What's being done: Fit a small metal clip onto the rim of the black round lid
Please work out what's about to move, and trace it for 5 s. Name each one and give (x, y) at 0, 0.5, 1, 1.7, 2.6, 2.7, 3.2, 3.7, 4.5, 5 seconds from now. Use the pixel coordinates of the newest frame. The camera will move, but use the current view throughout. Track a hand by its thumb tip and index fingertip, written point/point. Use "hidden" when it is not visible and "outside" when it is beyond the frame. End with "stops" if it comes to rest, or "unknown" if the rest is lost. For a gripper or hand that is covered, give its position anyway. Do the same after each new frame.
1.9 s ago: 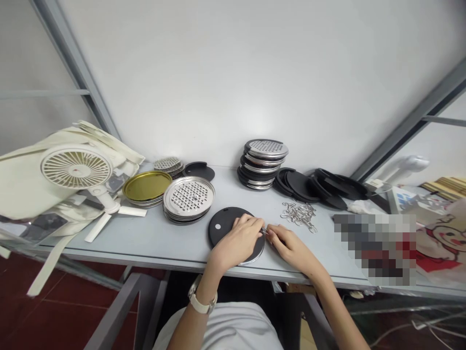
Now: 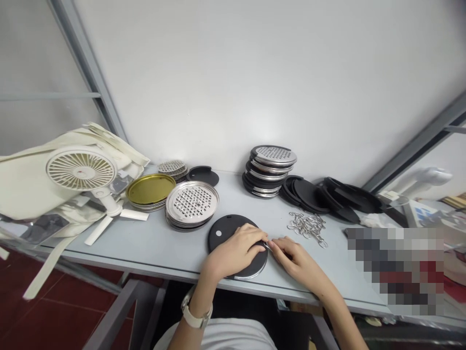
right hand: (269, 244)/(276, 261) (266, 242)/(267, 257) (270, 245)/(276, 262) (268, 244)/(272, 260) (269, 247)/(275, 263) (269, 248)/(276, 263) (271, 246)/(274, 257) stops

